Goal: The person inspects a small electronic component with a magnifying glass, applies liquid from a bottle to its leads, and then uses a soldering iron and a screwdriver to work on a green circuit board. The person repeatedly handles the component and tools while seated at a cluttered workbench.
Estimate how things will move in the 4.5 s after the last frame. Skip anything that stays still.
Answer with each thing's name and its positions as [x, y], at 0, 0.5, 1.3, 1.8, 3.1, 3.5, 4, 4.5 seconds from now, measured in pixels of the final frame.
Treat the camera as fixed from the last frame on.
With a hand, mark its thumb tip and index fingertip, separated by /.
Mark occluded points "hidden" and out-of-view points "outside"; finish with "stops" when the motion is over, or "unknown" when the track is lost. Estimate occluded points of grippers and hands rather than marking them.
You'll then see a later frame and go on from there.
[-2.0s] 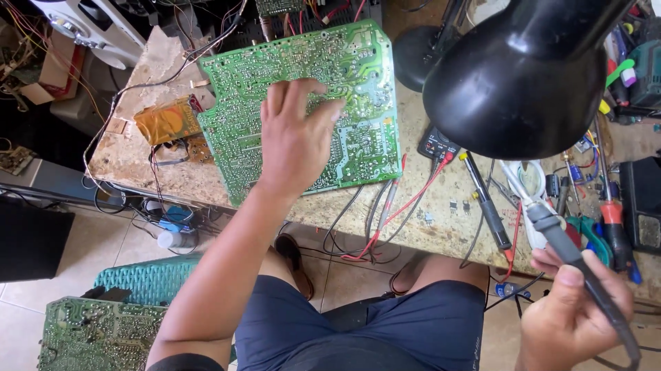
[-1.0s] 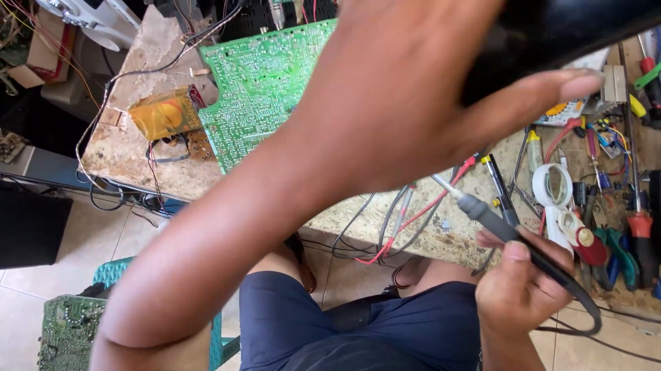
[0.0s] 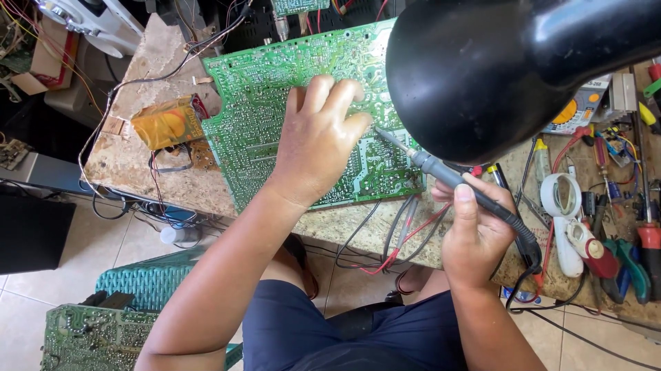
grey soldering iron: [449, 176] [444, 174] [451, 176] [422, 206] [398, 196] [401, 196] [408, 201] [560, 297]
left hand: [358, 124]/[352, 128] [360, 121]/[351, 128] [365, 123]/[360, 130] [356, 111]/[358, 115] [367, 122]/[354, 128] [370, 121]/[356, 127] [362, 115]/[355, 123] [437, 244]/[423, 245]
right hand: [462, 191]/[465, 178] [458, 190]/[462, 177] [463, 193]/[468, 179] [418, 227]/[429, 213] [398, 219]/[399, 209] [400, 218]/[401, 207] [409, 227]/[414, 214] [564, 324]/[579, 322]

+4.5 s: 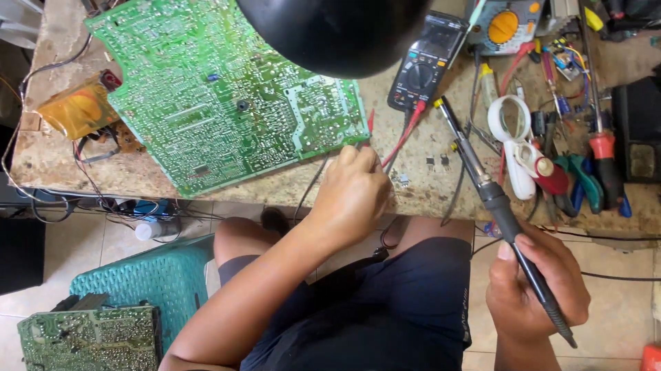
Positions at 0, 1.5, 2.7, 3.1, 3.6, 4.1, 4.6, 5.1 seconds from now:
grey soldering iron: [506, 221] [509, 131] [407, 132] [391, 114] stops
black and yellow desoldering pump: [462, 142] [463, 146] [239, 250] [164, 166] [159, 93] [165, 79] [163, 76] [168, 74]
left hand: [389, 191]/[376, 194] [350, 248]/[346, 233] [255, 253]/[281, 255] [189, 178]/[228, 173] [195, 92]/[187, 74] [206, 78]/[200, 59] [207, 76]/[201, 64] [213, 74]/[207, 63]
right hand: [510, 245]/[524, 241] [471, 171]/[479, 156] [426, 150]/[420, 126] [407, 123]/[399, 106] [404, 120]/[396, 101] [406, 119]/[396, 104] [404, 118]/[386, 111] [403, 118]/[386, 112]

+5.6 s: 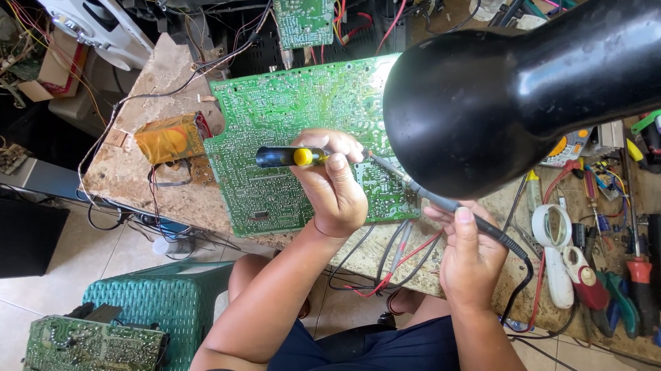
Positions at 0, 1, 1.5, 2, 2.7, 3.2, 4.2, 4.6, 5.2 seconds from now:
grey soldering iron: [444, 203] [433, 212] [407, 219] [404, 216] [406, 215] [405, 214] [558, 349] [528, 351] outside
black and yellow desoldering pump: [308, 157] [239, 241] [245, 247] [224, 169] [277, 128] [287, 135] [326, 303] [341, 303] [320, 307]
small red nozzle sleeve: [338, 200] [289, 292] [297, 241] [306, 182] [337, 156] [351, 231] [377, 365] [404, 356] outside
left hand: [333, 155]/[331, 148] [247, 242]/[255, 226] [240, 244]/[263, 253] [249, 171]/[237, 155] [299, 128]/[296, 119] [309, 134]/[313, 133] [326, 300]/[335, 291] [282, 269]/[330, 300] [291, 273]/[301, 285]
right hand: [460, 212]/[444, 202] [439, 229]/[440, 209] [407, 237]/[409, 222] [406, 234]/[407, 219] [408, 235]/[407, 220] [408, 235]/[409, 221] [561, 364]/[580, 350] [517, 367]/[520, 353] outside

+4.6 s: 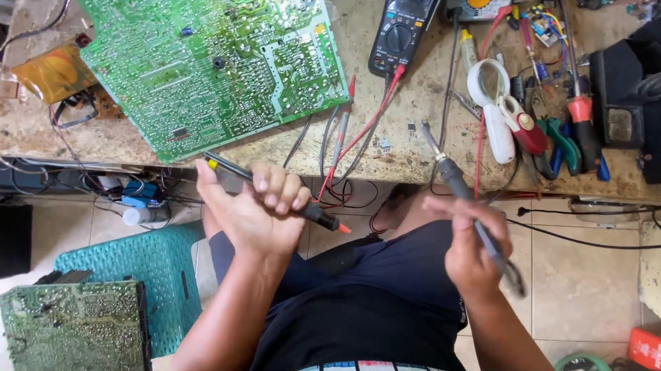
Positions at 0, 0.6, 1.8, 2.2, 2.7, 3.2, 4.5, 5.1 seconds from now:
grey soldering iron: [465, 199] [357, 261] [373, 238] [378, 235] [382, 226] [387, 228] [387, 226] [417, 225]
black and yellow desoldering pump: [273, 193] [274, 218] [314, 240] [314, 246] [312, 240] [308, 238] [317, 241] [285, 208]
small red nozzle sleeve: [345, 229] [323, 270] hidden hidden hidden [344, 246] hidden [360, 234]
left hand: [200, 168]/[259, 190] [239, 192]/[249, 199] [341, 242]/[349, 238] [335, 245]/[347, 241] [339, 239]/[342, 239] [344, 243]/[347, 242] [345, 238]/[360, 233] [261, 180]/[275, 193]
right hand: [456, 216]/[458, 204] [329, 285]/[343, 292] [344, 259]/[368, 270] [332, 263]/[370, 267] [343, 255]/[374, 258] [358, 254]/[382, 256] [347, 257]/[377, 257] [367, 251]/[400, 255]

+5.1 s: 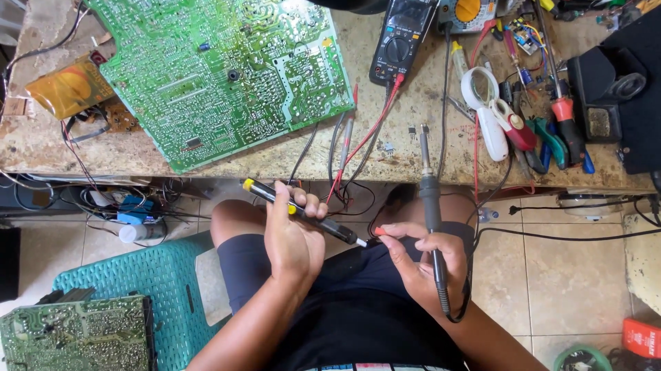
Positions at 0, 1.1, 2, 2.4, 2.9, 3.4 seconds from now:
grey soldering iron: [433, 218] [494, 196] [466, 175] [458, 174] stops
black and yellow desoldering pump: [302, 211] [332, 186] [305, 207] [295, 190] [312, 170] [319, 167]
small red nozzle sleeve: [379, 231] [367, 239] [362, 207] [359, 190] [371, 163] [377, 163]
left hand: [278, 185]/[291, 198] [351, 172]/[341, 164] [300, 200]/[329, 216] [276, 188]/[299, 179] [317, 165]/[309, 155] [327, 162]/[321, 154]
right hand: [385, 247]/[419, 247] [485, 225]/[504, 190] [444, 176]/[447, 171] [441, 176]/[444, 170] stops

